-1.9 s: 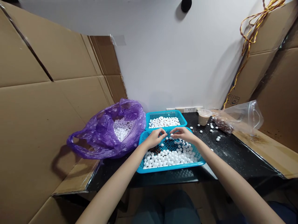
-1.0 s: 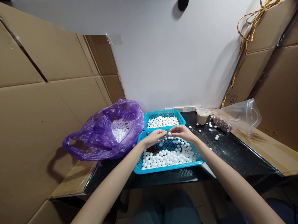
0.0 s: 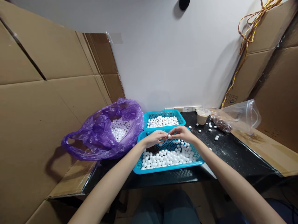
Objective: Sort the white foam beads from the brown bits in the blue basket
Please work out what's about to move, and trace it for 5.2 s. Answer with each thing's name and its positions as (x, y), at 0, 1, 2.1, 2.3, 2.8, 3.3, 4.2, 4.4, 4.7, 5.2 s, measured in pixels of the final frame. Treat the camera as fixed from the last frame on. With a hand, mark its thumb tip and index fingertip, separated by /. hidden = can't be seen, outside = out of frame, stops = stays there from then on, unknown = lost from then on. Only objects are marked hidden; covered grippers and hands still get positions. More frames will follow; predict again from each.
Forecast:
left hand: (170, 134)/(169, 138) (171, 136)/(164, 135) (158, 133)/(160, 127) (159, 135)/(160, 128) (161, 136)/(164, 136) (165, 143)/(167, 143) (168, 145)/(167, 144) (168, 144)/(167, 144) (168, 143)/(167, 142) (169, 137)/(169, 138)
right hand: (170, 138)/(169, 135) (170, 139)/(168, 136) (175, 126)/(175, 124) (174, 126)/(173, 121) (172, 136)/(170, 136) (173, 139)/(171, 140) (175, 140)/(172, 141) (173, 139)/(171, 141) (174, 144)/(172, 143) (170, 132)/(169, 133)

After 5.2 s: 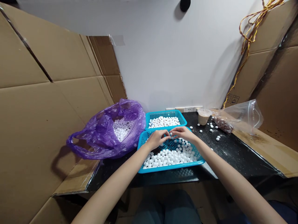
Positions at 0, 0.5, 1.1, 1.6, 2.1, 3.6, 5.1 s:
white foam bead: (171, 134) (170, 133) (170, 133) (170, 133) (170, 135) (170, 137) (164, 128)
left hand: (170, 137)/(170, 138) (170, 136)/(170, 136) (170, 135)/(169, 135) (170, 136)/(170, 136) (170, 136)/(170, 136) (169, 137)/(168, 137) (164, 130)/(165, 128)
right hand: (171, 132)/(170, 133) (171, 133)/(169, 133) (171, 133)/(170, 133) (171, 134)/(170, 133) (171, 134)/(170, 134) (171, 137)/(170, 136) (171, 132)/(171, 127)

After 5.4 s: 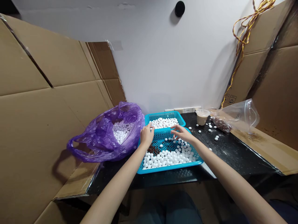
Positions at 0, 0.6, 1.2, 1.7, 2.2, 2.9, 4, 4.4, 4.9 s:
left hand: (153, 127)/(153, 123) (160, 140)/(164, 140) (166, 145)/(168, 144) (169, 144)/(169, 145) (168, 138)/(167, 139) (170, 136)/(170, 137) (169, 135)/(169, 136) (168, 134)/(167, 136) (168, 140)/(167, 140)
right hand: (170, 131)/(171, 129) (171, 135)/(171, 135) (173, 139)/(171, 140) (174, 139)/(172, 139) (174, 144)/(172, 140) (171, 131)/(171, 132) (171, 133)/(169, 132) (171, 133)/(169, 133) (173, 130)/(173, 129)

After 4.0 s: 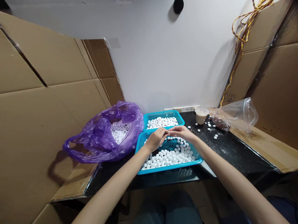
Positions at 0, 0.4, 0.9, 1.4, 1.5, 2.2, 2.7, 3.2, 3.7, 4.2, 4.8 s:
left hand: (168, 135)/(168, 135) (167, 134)/(166, 135) (167, 139)/(166, 139) (164, 141)/(164, 141) (164, 141)/(163, 141) (165, 141)/(163, 142) (166, 140)/(164, 141) (167, 137)/(166, 139) (170, 135)/(168, 139) (170, 136)/(167, 138) (168, 131)/(166, 135)
right hand: (170, 132)/(168, 132) (170, 133)/(168, 133) (172, 130)/(171, 128) (172, 128)/(171, 125) (172, 130)/(170, 128) (175, 138)/(173, 139) (173, 140)/(174, 138) (169, 135)/(171, 136) (169, 140)/(170, 136) (168, 140)/(170, 136) (169, 137)/(171, 133)

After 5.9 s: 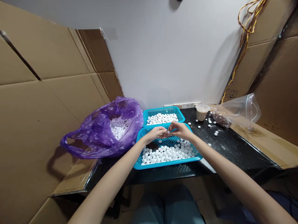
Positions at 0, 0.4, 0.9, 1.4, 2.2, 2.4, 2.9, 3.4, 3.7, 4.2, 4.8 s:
left hand: (169, 130)/(167, 133) (169, 129)/(167, 133) (169, 130)/(168, 133) (169, 130)/(167, 133) (169, 130)/(167, 133) (169, 129)/(167, 132) (170, 130)/(166, 132) (170, 130)/(164, 131) (170, 130)/(163, 130) (170, 128)/(166, 129) (166, 126)/(163, 125)
right hand: (168, 135)/(171, 131) (168, 135)/(171, 131) (168, 134)/(172, 131) (168, 135)/(171, 131) (169, 134)/(171, 131) (169, 133)/(172, 131) (168, 133)/(172, 131) (168, 134)/(172, 131) (168, 134)/(172, 131) (168, 133)/(170, 130) (173, 128)/(170, 127)

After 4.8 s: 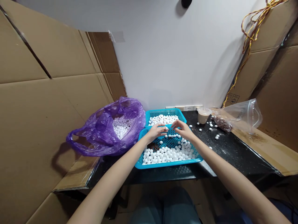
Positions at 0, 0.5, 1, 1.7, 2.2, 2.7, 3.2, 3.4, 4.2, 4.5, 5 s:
white foam bead: (167, 129) (165, 128) (154, 124) hidden hidden hidden hidden hidden hidden hidden hidden
left hand: (168, 127)/(165, 126) (167, 127)/(166, 127) (158, 123)/(156, 118) (152, 121)/(152, 120) (152, 120)/(151, 119) (162, 136)/(164, 138) (163, 138)/(164, 139) (165, 134)/(165, 135) (162, 130)/(164, 132) (160, 131)/(162, 133) (163, 145)/(164, 143)
right hand: (175, 130)/(172, 128) (178, 133)/(176, 135) (178, 135)/(175, 138) (178, 137)/(173, 140) (176, 137)/(172, 141) unknown

